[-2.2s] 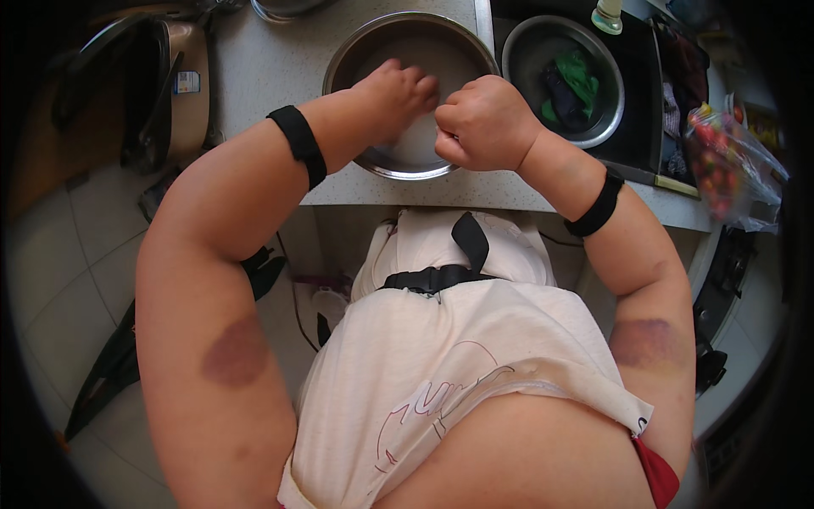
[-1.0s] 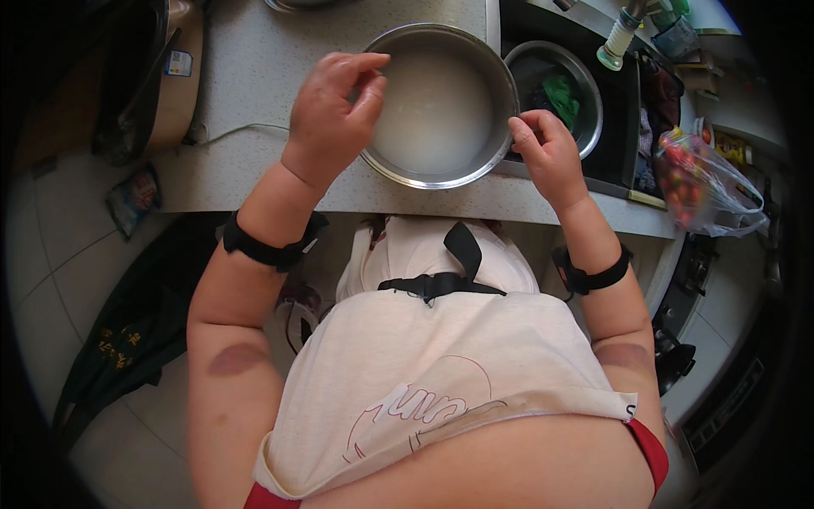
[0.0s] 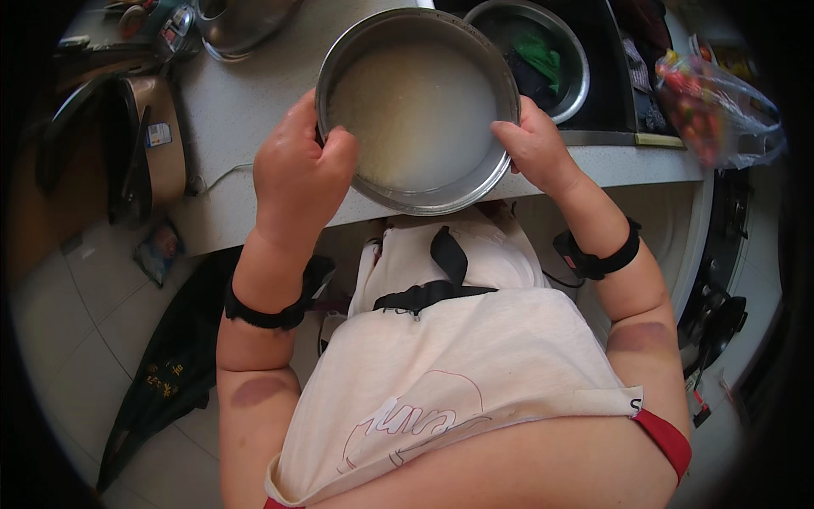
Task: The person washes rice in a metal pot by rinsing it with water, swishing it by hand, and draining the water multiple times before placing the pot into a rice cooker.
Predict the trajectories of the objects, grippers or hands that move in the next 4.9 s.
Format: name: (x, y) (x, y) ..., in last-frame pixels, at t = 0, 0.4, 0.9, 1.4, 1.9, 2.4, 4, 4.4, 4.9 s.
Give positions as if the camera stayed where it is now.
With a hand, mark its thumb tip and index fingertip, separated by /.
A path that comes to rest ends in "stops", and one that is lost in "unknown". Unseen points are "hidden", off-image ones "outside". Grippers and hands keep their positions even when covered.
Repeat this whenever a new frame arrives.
metal pot with rice: (417, 111) (501, 122) (578, 102) (567, 104) (561, 98) (552, 96) (535, 82) (530, 78) (521, 77)
left hand: (333, 132)/(337, 90) (411, 132)/(410, 109) (505, 109)/(500, 83) (499, 106)/(493, 81) (491, 91)/(487, 67) (481, 82)/(471, 52) (478, 49)/(464, 33) (476, 38)/(464, 25) (471, 33)/(455, 19)
right hand: (501, 122)/(492, 118) (572, 138)/(566, 134) (628, 138)/(628, 133) (618, 132)/(614, 129) (608, 122)/(597, 116) (599, 121)/(589, 126) (569, 117)/(561, 122) (563, 117)/(554, 123) (552, 119)/(552, 130)

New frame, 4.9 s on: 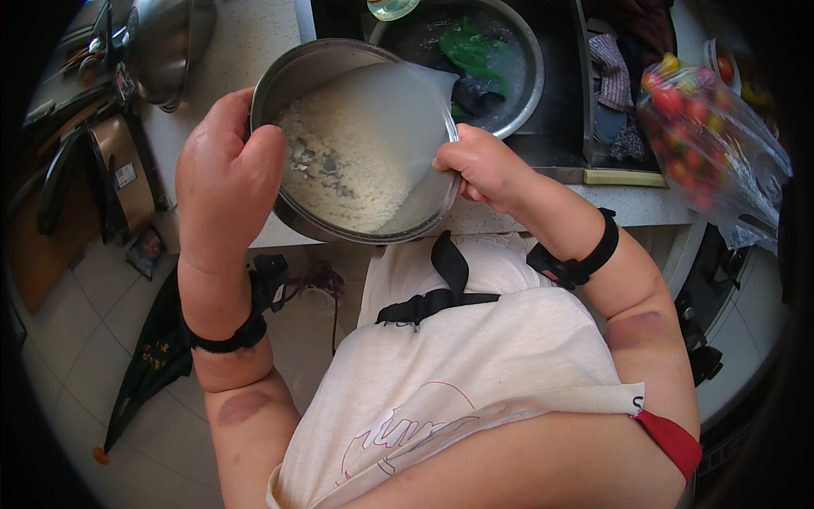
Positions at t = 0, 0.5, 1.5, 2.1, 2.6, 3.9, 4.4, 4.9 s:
metal pot with rice: (355, 141) (347, 143) (348, 151) (354, 151) (357, 151) (398, 138) (415, 81) (416, 71)
left hand: (261, 128)/(265, 96) (258, 127)/(261, 97) (260, 122)/(257, 108) (264, 116)/(250, 126) (268, 113)/(250, 125) (342, 181)/(355, 167) (355, 130)/(372, 114) (362, 127)/(378, 105)
right hand: (441, 160)/(440, 173) (430, 162)/(432, 175) (421, 172)/(420, 180) (422, 174)/(425, 185) (419, 175)/(430, 189) (483, 146)/(494, 146) outside outside

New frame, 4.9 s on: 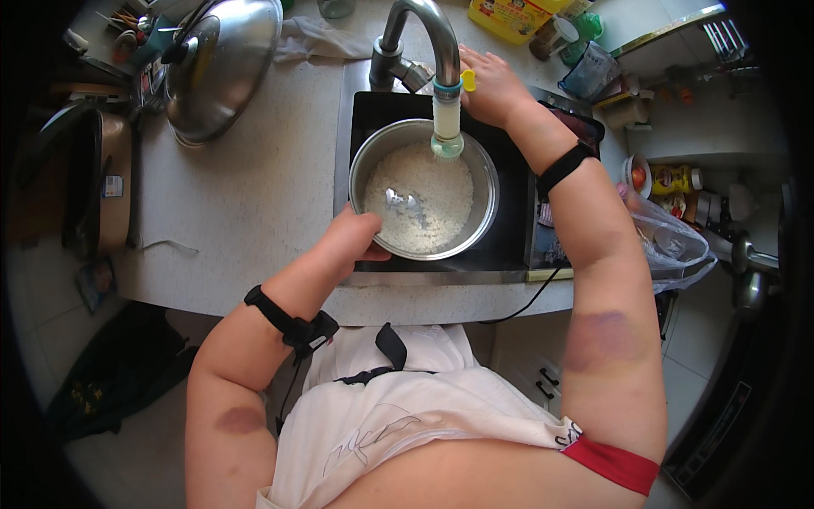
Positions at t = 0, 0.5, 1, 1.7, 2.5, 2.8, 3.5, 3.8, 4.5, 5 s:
metal pot with rice: (424, 188) (431, 201) (422, 184) (453, 207) (387, 224) (351, 249) (335, 242) stops
left hand: (379, 223)/(385, 208) (397, 237)/(409, 242) (384, 207)/(374, 190) (412, 238)/(421, 241) (340, 264)/(347, 256) (306, 292)/(311, 274) (288, 277)/(296, 249) (287, 270)/(295, 247) (290, 273)/(303, 246) (287, 268)/(296, 238)
right hand: (467, 85)/(448, 53) (457, 94)/(447, 54) (453, 95)/(447, 53) (440, 65)/(447, 51) (498, 131)/(489, 121) (475, 215)/(463, 197) (333, 270)/(319, 253) (337, 270)/(325, 254) (346, 270)/(337, 251) (354, 258)/(349, 234)

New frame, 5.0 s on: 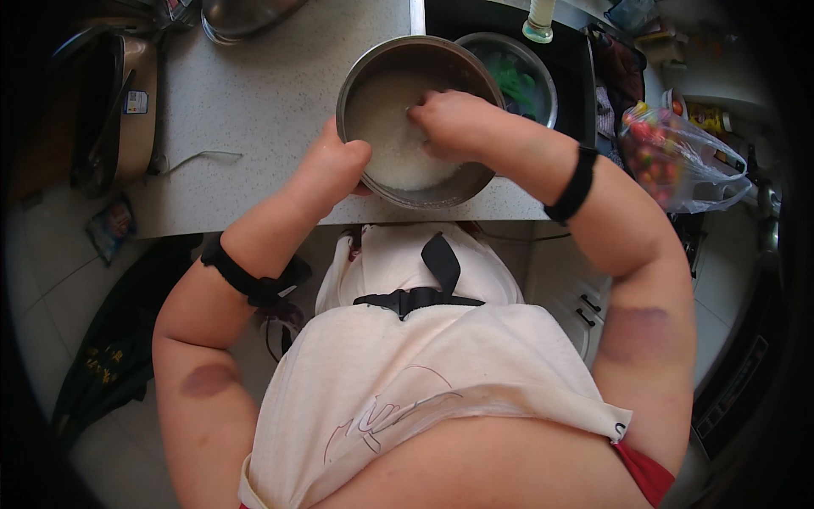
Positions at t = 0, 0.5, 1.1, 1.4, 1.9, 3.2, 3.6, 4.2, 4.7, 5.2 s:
metal pot with rice: (421, 121) (431, 115) (427, 107) (421, 108) (429, 112) (427, 107) (428, 107) (429, 107) (433, 102) (417, 105)
left hand: (367, 146)/(370, 121) (376, 162)/(371, 153) (378, 134)/(373, 111) (374, 141)/(371, 113) (373, 144)/(364, 113) (372, 138)/(364, 110) (378, 139)/(368, 104) (376, 138)/(370, 107) (379, 132)/(370, 109) (369, 142)/(367, 117)
right hand: (431, 147)/(423, 124) (461, 132)/(455, 121) (406, 143)/(408, 131) (401, 92)/(388, 82) (423, 149)/(418, 88) (413, 129)/(414, 90) (535, 73)/(520, 71) (533, 109)/(530, 102) (456, 93)/(448, 87) (403, 107)/(391, 92)

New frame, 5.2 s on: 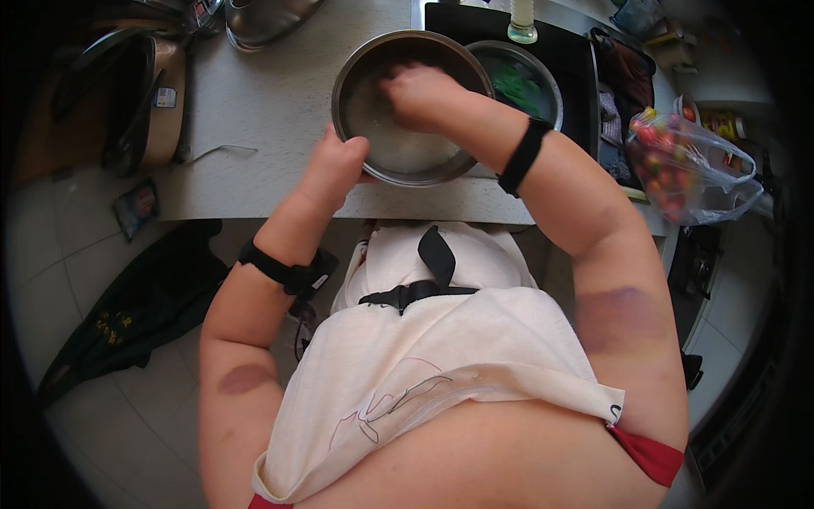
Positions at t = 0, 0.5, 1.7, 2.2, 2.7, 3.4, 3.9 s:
metal pot with rice: (412, 108) (400, 115) (410, 120) (414, 121) (411, 119) (441, 122) (437, 119)
left hand: (364, 141)/(367, 119) (359, 154)/(368, 145) (360, 153)/(371, 138) (362, 152)/(371, 134) (363, 149)/(370, 124) (392, 161)/(398, 146) (383, 150)/(385, 125)
right hand: (402, 111)/(393, 98) (454, 152)/(449, 148) (420, 158)/(405, 137) (433, 173)/(442, 165) (430, 145)/(429, 136) (433, 174)/(431, 164) (467, 175)/(469, 162)

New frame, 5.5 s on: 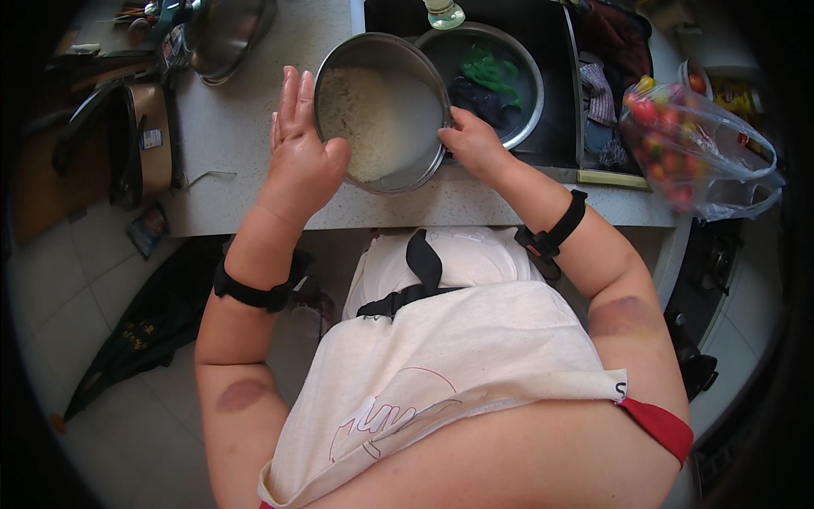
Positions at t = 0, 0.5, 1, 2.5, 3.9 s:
metal pot with rice: (382, 112) (387, 108) (390, 105) (391, 100) (394, 97)
left hand: (329, 138)/(303, 76) (345, 130)/(318, 64) (351, 125)/(324, 59) (375, 114)/(348, 43) (344, 139)/(339, 112)
right hand: (441, 131)/(434, 121) (439, 131)/(429, 120) (438, 134)/(427, 123) (434, 134)/(424, 119) (465, 97)/(450, 74)

